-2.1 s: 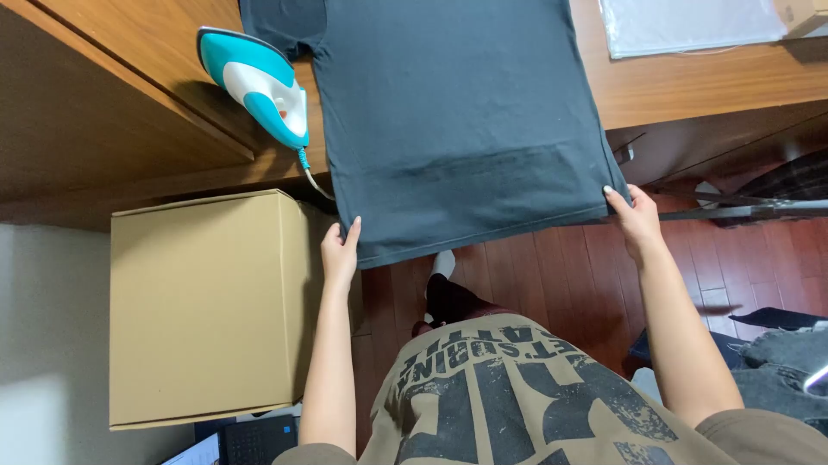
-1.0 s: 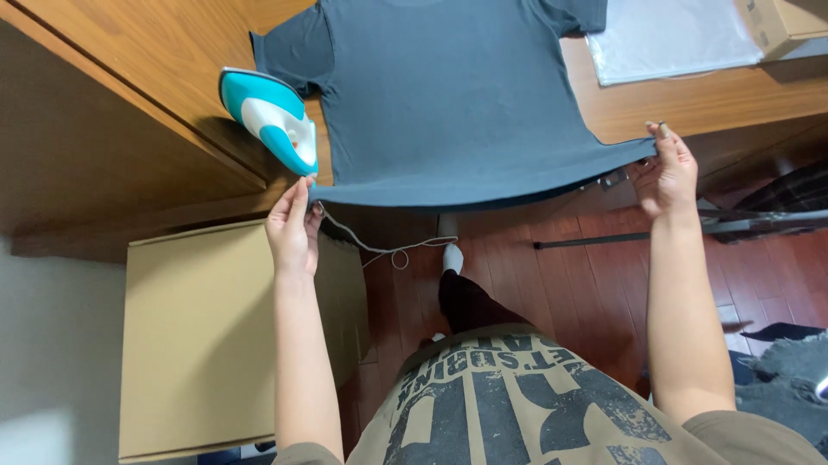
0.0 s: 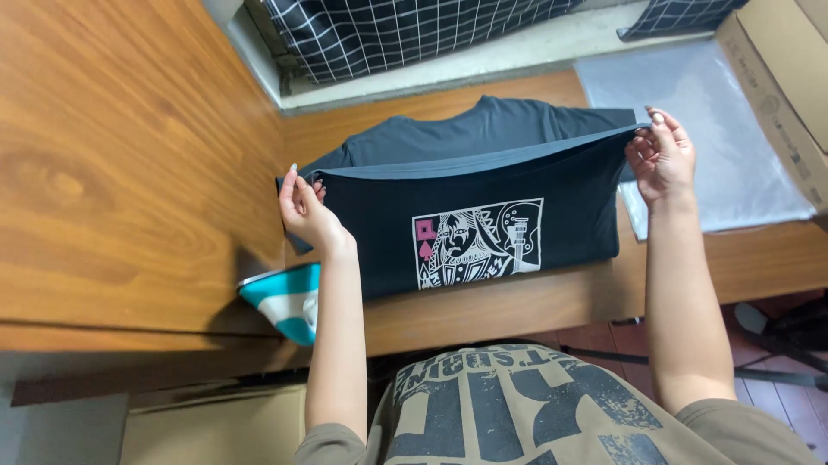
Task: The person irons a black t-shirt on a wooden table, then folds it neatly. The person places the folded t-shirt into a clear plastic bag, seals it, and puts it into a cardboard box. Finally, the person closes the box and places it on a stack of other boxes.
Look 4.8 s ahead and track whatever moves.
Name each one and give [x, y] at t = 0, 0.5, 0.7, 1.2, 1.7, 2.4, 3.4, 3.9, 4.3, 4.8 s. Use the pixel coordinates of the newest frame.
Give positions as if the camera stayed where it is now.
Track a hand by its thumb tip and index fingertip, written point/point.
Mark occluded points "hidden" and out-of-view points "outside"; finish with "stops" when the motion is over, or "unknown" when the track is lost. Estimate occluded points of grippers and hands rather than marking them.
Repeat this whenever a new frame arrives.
left hand: [297, 179]/[292, 170] [316, 151]/[312, 146] [322, 157]/[320, 153] [331, 148]/[317, 149] [444, 171]/[433, 149] [458, 211]/[448, 188] [395, 248]/[370, 232] [385, 214]/[362, 197] [377, 214]/[348, 199] [366, 218]/[346, 203]
right hand: [652, 118]/[652, 109] [590, 91]/[591, 90] [574, 102]/[575, 99] [568, 105]/[574, 98] [461, 164]/[457, 143] [460, 211]/[455, 191] [562, 225]/[575, 205] [545, 194]/[556, 170] [563, 188]/[571, 165] [507, 221]/[508, 196]

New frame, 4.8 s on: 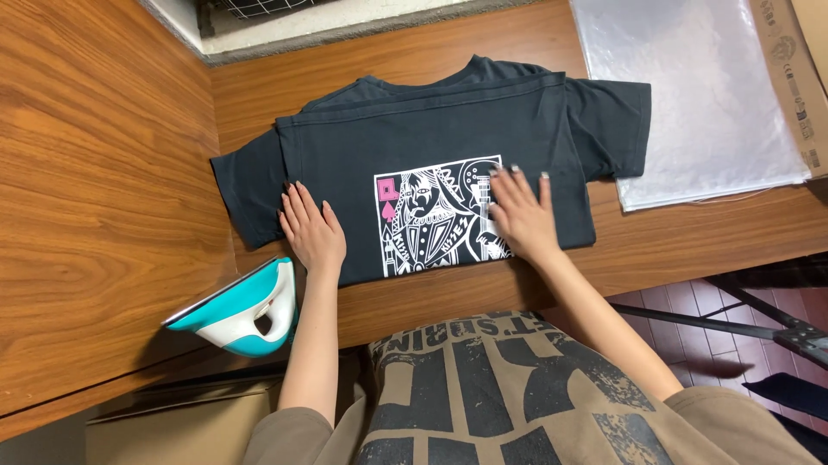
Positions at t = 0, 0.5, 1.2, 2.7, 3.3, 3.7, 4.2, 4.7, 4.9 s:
black t-shirt with playing-card print: [432, 171] [432, 171] [432, 171] [432, 171] [432, 171] [432, 171] [439, 175] [439, 174] [439, 143]
left hand: [324, 203]/[300, 185] [324, 201]/[300, 182] [323, 199]/[298, 180] [324, 200]/[300, 179] [321, 192]/[299, 177] [318, 128]/[305, 115] [323, 124]/[304, 118] [331, 120]/[312, 123] [321, 83]/[304, 94]
right hand: [487, 205]/[488, 176] [531, 167]/[546, 143] [553, 145]/[566, 123] [527, 110]/[558, 91] [533, 86]/[545, 66] [536, 89]/[549, 75] [529, 92]/[546, 81] [524, 96]/[543, 84] [539, 52]/[553, 44]

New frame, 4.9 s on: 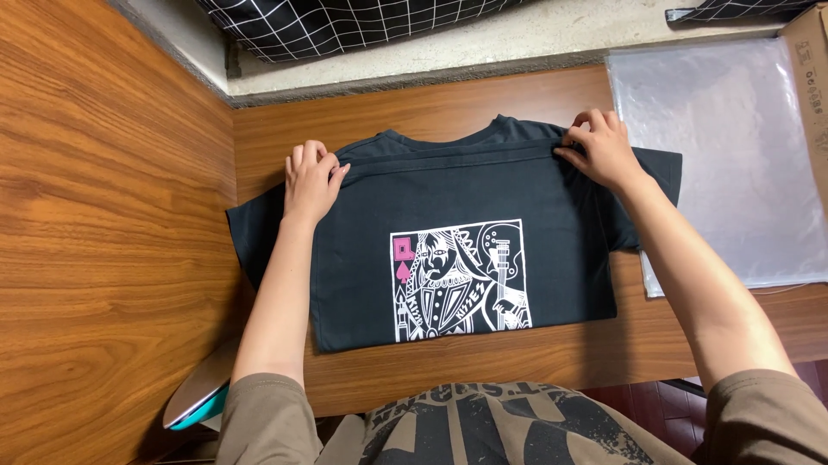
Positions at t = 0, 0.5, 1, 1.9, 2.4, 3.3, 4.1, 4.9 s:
black t-shirt with playing-card print: [455, 230] [454, 230] [447, 256] [452, 261] stops
teal and white iron: [202, 395] [202, 395] [202, 395] [202, 395] [202, 395] outside [316, 390] [429, 372]
left hand: [346, 168]/[329, 177] [335, 159]/[319, 168] [323, 187]/[309, 181] [358, 253]/[331, 233] [359, 326]/[332, 301] [263, 440]/[231, 458] [353, 363]/[341, 343] [442, 325]/[434, 334]
right hand: [556, 151]/[569, 144] [572, 142]/[582, 139] [555, 175]/[564, 166] [535, 238]/[559, 210] [531, 297]/[545, 268] [534, 301]/[546, 271] [525, 280]/[535, 259] [517, 274]/[518, 251]

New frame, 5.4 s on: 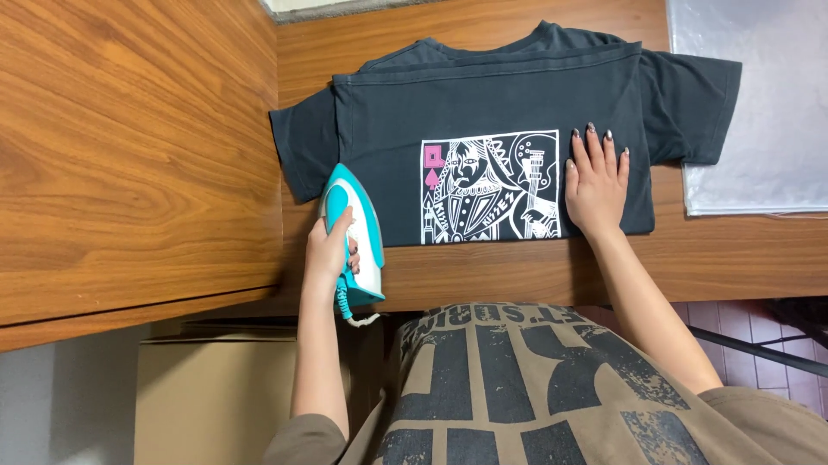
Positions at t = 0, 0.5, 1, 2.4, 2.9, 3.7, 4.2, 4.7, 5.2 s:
teal and white iron: [352, 235] [460, 183] [417, 174] [401, 137] [313, 128] [443, 203] [345, 222] [466, 191] [489, 208]
left hand: [355, 209]/[353, 223] [496, 164]/[472, 169] [424, 145]/[419, 160] [399, 100]/[396, 118] [344, 88]/[317, 100] [452, 176]/[444, 190] [353, 193]/[341, 208] [492, 170]/[480, 179] [509, 181]/[498, 194]

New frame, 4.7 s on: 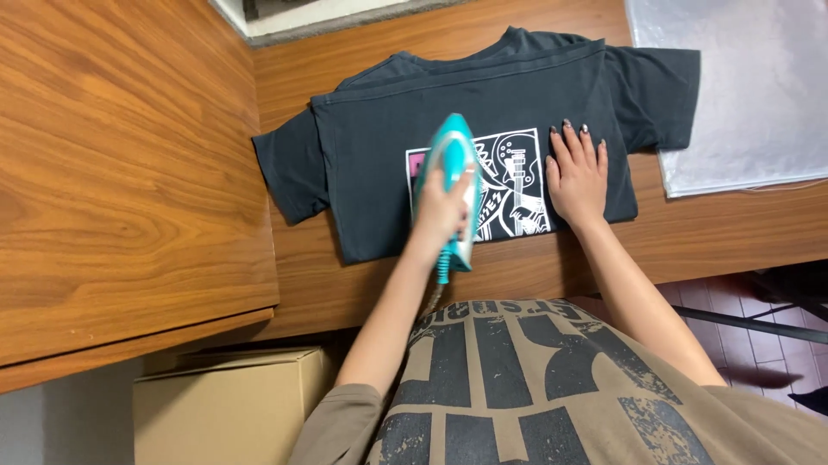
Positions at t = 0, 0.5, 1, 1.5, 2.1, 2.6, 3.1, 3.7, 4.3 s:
teal and white iron: [449, 191] [474, 206] [361, 235] [399, 203] [450, 181] [328, 193] [427, 178] [403, 156] [314, 162]
left hand: [472, 168]/[461, 179] [490, 178]/[480, 192] [357, 211]/[358, 227] [417, 179]/[411, 192] [469, 145]/[459, 163] [316, 155]/[322, 175] [446, 147]/[436, 159] [401, 121]/[399, 140] [329, 114]/[317, 132]

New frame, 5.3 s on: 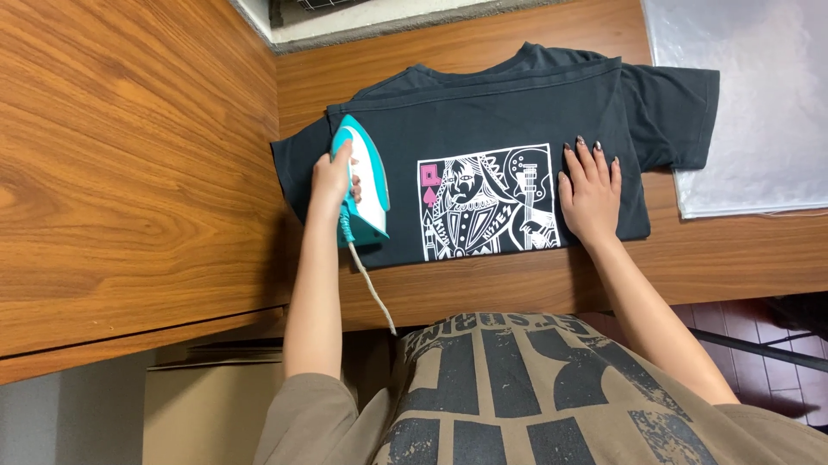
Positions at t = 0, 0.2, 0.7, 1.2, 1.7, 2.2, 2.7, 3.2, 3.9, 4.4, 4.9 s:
teal and white iron: [360, 181] [343, 175] [416, 165] [477, 176] [412, 128] [508, 190] [488, 146] [443, 117] [515, 222] [376, 259] [427, 227]
left hand: [350, 145]/[355, 163] [326, 134]/[333, 155] [429, 133]/[416, 142] [494, 148]/[486, 161] [425, 87]/[418, 105] [540, 165]/[524, 174] [507, 116]/[498, 130] [501, 89]/[475, 98] [541, 196]/[521, 203] [365, 235]/[371, 250] [433, 200]/[422, 200]
right hand: [560, 172]/[566, 148] [562, 172]/[567, 148] [560, 172]/[567, 147] [560, 174]/[566, 150] [561, 175]/[567, 151] [565, 173]/[568, 150] [568, 174]/[572, 151] [571, 172]/[573, 149] [596, 179]/[587, 152] [592, 178]/[583, 151] [585, 180]/[578, 155]

